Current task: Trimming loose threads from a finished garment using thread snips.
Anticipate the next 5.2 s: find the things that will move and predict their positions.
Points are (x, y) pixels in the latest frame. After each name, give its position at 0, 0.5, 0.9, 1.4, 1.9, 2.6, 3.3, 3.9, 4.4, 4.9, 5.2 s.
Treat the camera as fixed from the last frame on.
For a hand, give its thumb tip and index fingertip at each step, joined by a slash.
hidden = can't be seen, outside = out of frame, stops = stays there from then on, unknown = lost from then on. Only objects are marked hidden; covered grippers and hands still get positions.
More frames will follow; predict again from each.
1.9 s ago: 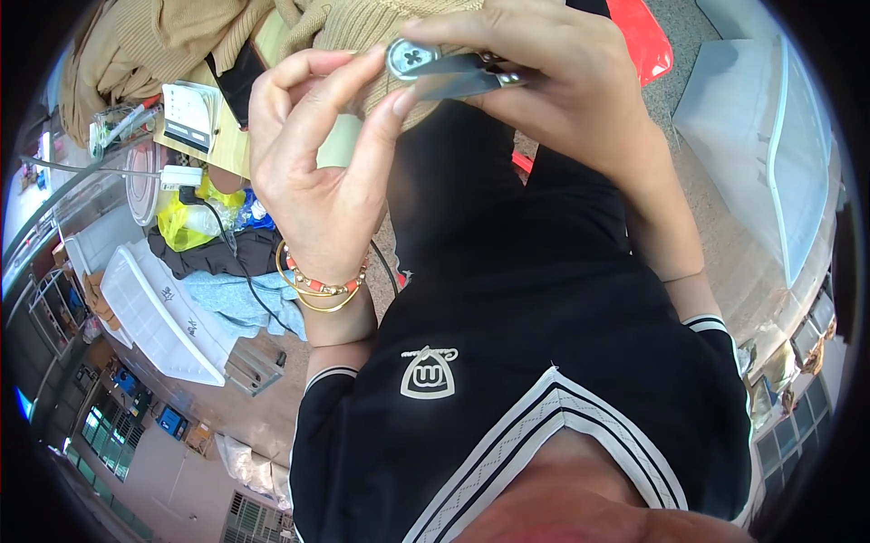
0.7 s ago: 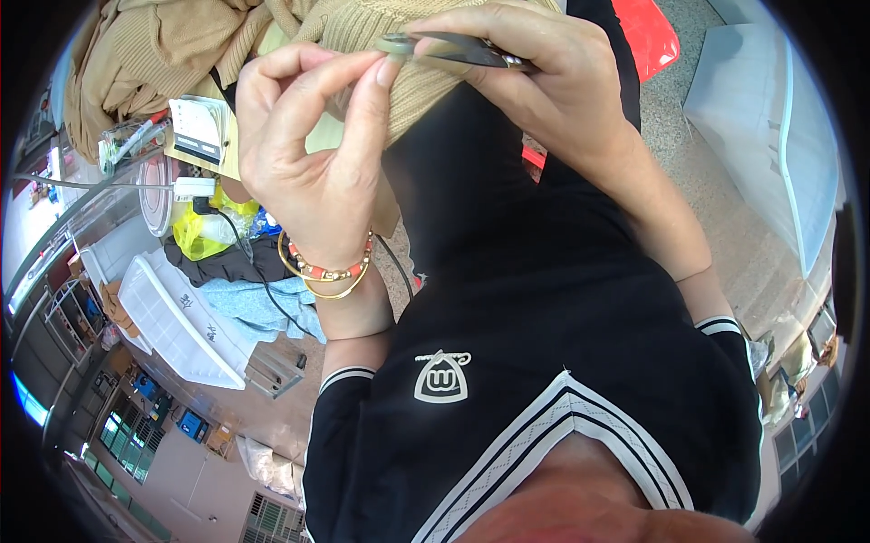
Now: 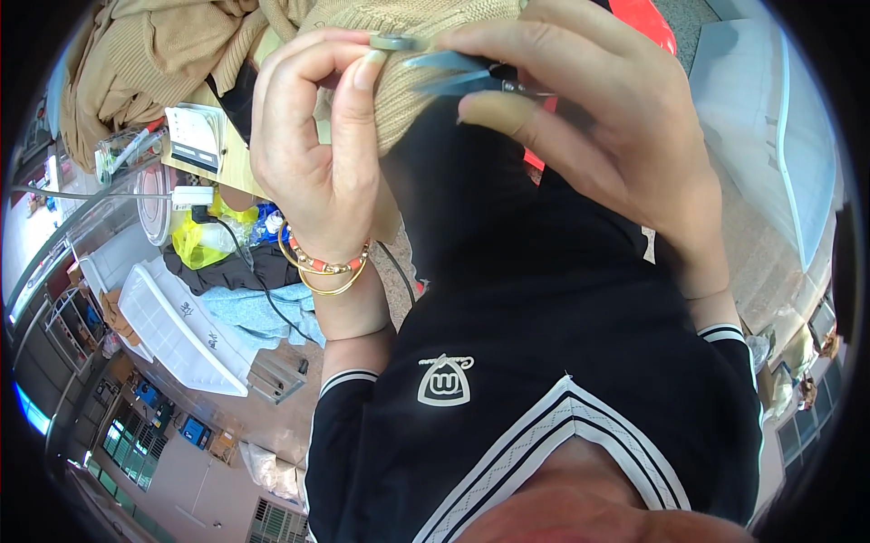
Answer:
metal thread snips: (478, 76) (459, 66) (440, 55) (417, 55) (430, 55) (414, 54) (590, 26) (608, 126) (510, 169) (433, 149) (421, 103)
beige knit cardigan: (397, 54) (395, 65) (393, 57) (389, 33) (387, 31) (379, 32) (420, 47) (433, 109) (422, 118) (365, 114) (337, 88)
left hand: (368, 58)/(358, 56) (368, 54)/(358, 55) (370, 53)/(359, 49) (367, 55)/(354, 54) (355, 55)/(340, 56) (372, 61)/(352, 62) (353, 129)/(338, 98) (324, 159)/(316, 154) (346, 179)/(376, 158) (323, 183)/(318, 124) (307, 151)/(294, 106)
right hand: (486, 107)/(464, 28) (487, 96)/(464, 27) (489, 74)/(471, 23) (486, 91)/(500, 72) (495, 86)/(483, 48) (478, 80)/(487, 63) (554, 43)/(547, 9) (576, 125)/(560, 91) (504, 186)/(481, 129) (456, 181)/(404, 98) (447, 142)/(387, 66)

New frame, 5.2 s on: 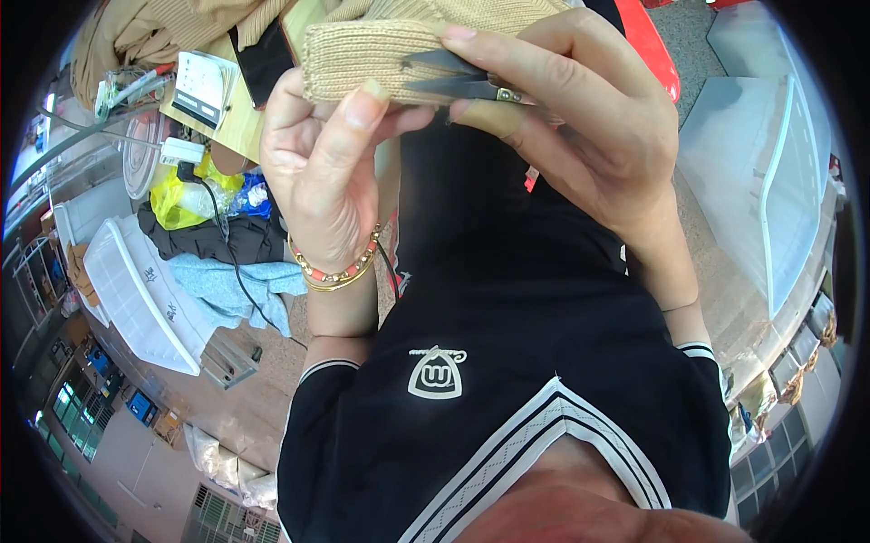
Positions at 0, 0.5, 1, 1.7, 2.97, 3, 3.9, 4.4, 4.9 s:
metal thread snips: (476, 79) (471, 66) (551, 68) (519, 99) (463, 89) (464, 89) (531, 78) (510, 69) (504, 67)
beige knit cardigan: (394, 48) (410, 30) (410, 71) (402, 85) (384, 66) (384, 67) (414, 46) (408, 36) (405, 35)
left hand: (348, 99)/(343, 55) (364, 90)/(349, 52) (224, 129)/(228, 100) (325, 114)/(344, 80) (348, 112)/(337, 66) (347, 112)/(337, 66) (293, 84)/(321, 61) (336, 73)/(355, 61) (327, 74)/(348, 58)
right hand: (485, 122)/(460, 36) (491, 100)/(475, 24) (528, 97)/(527, 35) (488, 129)/(468, 50) (484, 123)/(463, 52) (484, 122)/(463, 50) (537, 108)/(524, 51) (517, 93)/(512, 26) (513, 98)/(508, 27)

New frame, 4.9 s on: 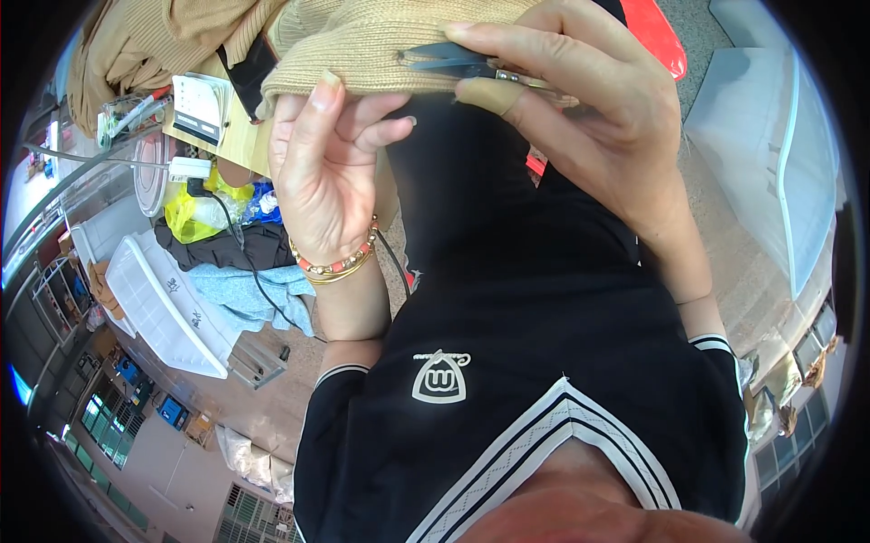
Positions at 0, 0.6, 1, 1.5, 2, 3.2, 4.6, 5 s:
metal thread snips: (476, 65) (458, 65) (595, 30) (544, 47) (626, 44) (613, 64) (536, 44) (558, 57)
beige knit cardigan: (378, 41) (366, 46) (391, 36) (412, 25) (528, 15) (480, 17) (432, 3) (411, 42)
left hand: (304, 92)/(324, 73) (311, 92)/(328, 83) (231, 118)/(242, 86) (270, 108)/(296, 98) (459, 38)/(453, 6) (545, 259)/(499, 230) (421, 70)/(406, 28) (326, 135)/(319, 121)
right hand: (491, 96)/(473, 21) (477, 93)/(458, 22) (524, 43)/outside (539, 81)/(536, 11) (632, 110)/(662, 63) (606, 80)/(604, 35) (547, 56)/(532, 22) (553, 86)/(537, 33)

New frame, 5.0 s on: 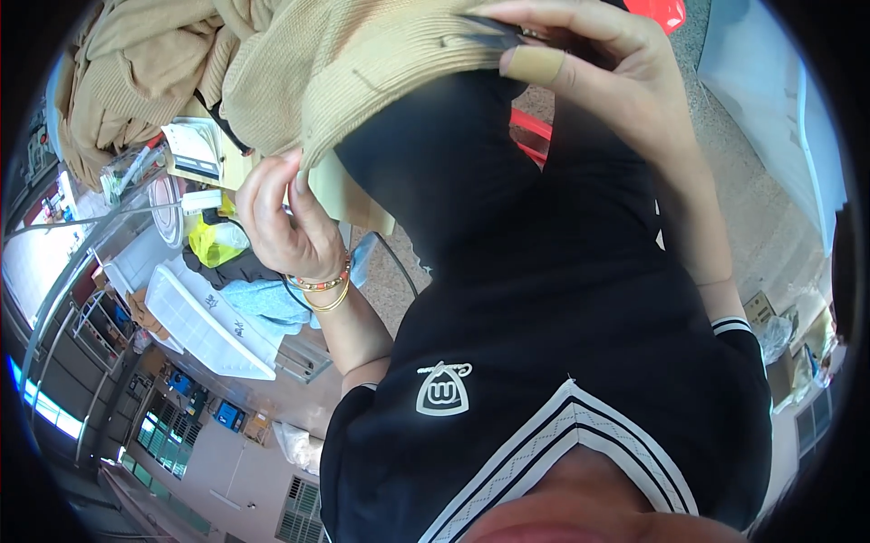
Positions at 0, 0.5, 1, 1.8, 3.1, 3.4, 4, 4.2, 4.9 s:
metal thread snips: (510, 37) (480, 60) (467, 58) (559, 38) (528, 54) (522, 45) (613, 29) (626, 37) (655, 60)
beige knit cardigan: (347, 61) (335, 59) (339, 52) (365, 58) (384, 21) (370, 17) outside outside outside
left hand: (298, 166)/(288, 156) (409, 147)/(380, 112) (406, 124)/(400, 95) (300, 164)/(292, 146) (441, 119)/(452, 86) (431, 116)/(437, 77) (286, 39)/(284, 24) unknown
right hand: (509, 73)/(480, 13) (495, 101)/(460, 21) (494, 90)/(450, 24) (613, 141)/(642, 54) (530, 75)/(498, 14) (522, 64)/(491, 13) (619, 46)/(602, 17) (627, 49)/(615, 23) (651, 64)/(644, 45)

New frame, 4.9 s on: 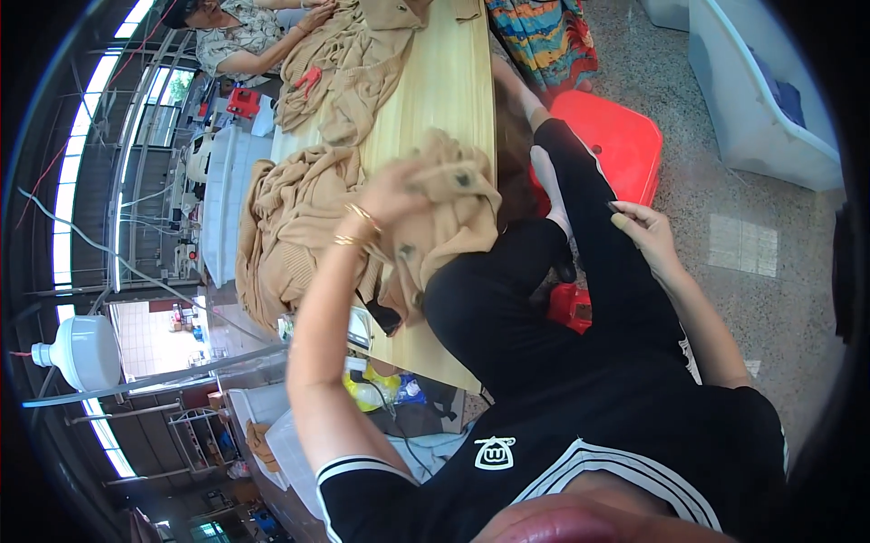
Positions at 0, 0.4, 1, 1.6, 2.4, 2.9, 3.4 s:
metal thread snips: (620, 210) (624, 214) (615, 230) (622, 223) (627, 222) (618, 227) (620, 235)
beige knit cardigan: (442, 210) (265, 47) hidden hidden hidden hidden hidden
beige knit cardigan: hidden (332, 219) (330, 218) (329, 227) (308, 236) (355, 230) (356, 190)
left hand: (423, 198)/(421, 169) (232, 38)/(181, 39) (323, 201)/(305, 189) (280, 225)/(259, 221) (329, 132)/(333, 114) (305, 216)/(283, 220) (321, 127)/(323, 115)
right hand: (616, 217)/(611, 204) (622, 222)/(617, 208) (616, 231)/(611, 223) (614, 227)/(609, 227) (620, 228)/(615, 230) (608, 233)/(604, 233) (610, 239)/(611, 243)

